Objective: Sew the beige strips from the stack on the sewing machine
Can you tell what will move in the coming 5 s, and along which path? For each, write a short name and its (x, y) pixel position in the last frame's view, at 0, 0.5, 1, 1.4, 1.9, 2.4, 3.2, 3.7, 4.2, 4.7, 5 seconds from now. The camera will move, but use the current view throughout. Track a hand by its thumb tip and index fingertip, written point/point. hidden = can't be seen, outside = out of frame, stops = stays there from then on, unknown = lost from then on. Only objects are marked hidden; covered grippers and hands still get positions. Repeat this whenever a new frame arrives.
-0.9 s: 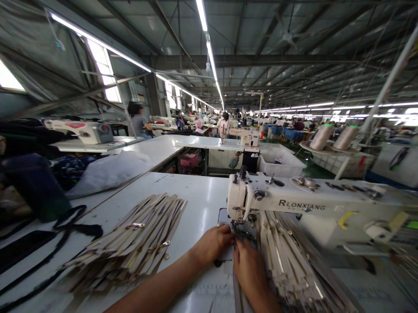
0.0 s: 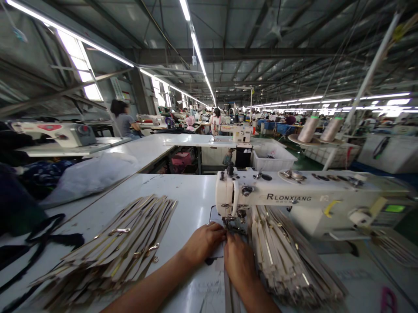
beige zipper strip: (227, 276) (228, 278) (227, 278) (227, 278) (225, 270) (223, 261) (220, 251) (198, 244) (124, 246) hidden hidden
left hand: (226, 237)/(229, 239) (225, 236)/(228, 234) (226, 238)/(232, 238) (226, 239)/(231, 238) (224, 238)/(226, 241) (224, 236)/(228, 239) (219, 239)/(223, 239) (201, 224)/(209, 223) (138, 221)/(144, 221) (210, 225)/(205, 234) (219, 234)/(215, 243)
right hand: (232, 242)/(227, 237) (231, 241)/(226, 239) (236, 261)/(229, 253) (235, 263)/(226, 258) (234, 243)/(226, 245) (231, 240)/(226, 236) (229, 246)/(220, 239) (230, 246)/(219, 243) (228, 247)/(219, 247) (226, 249)/(217, 243) (299, 235)/(295, 228)

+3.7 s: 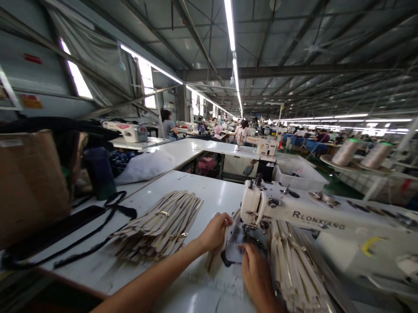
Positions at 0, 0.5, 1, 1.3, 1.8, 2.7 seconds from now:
beige zipper strip: (219, 242) (164, 226) hidden hidden hidden hidden
left hand: (225, 224)/(231, 226) (176, 208)/(180, 210) (232, 227)/(227, 235) (239, 238)/(234, 247) (240, 239)/(234, 247) (240, 233)/(232, 241)
right hand: (248, 253)/(238, 248) (247, 253)/(237, 251) (246, 254)/(238, 245) (326, 261)/(321, 253) (335, 275)/(334, 284) (356, 285)/(340, 284)

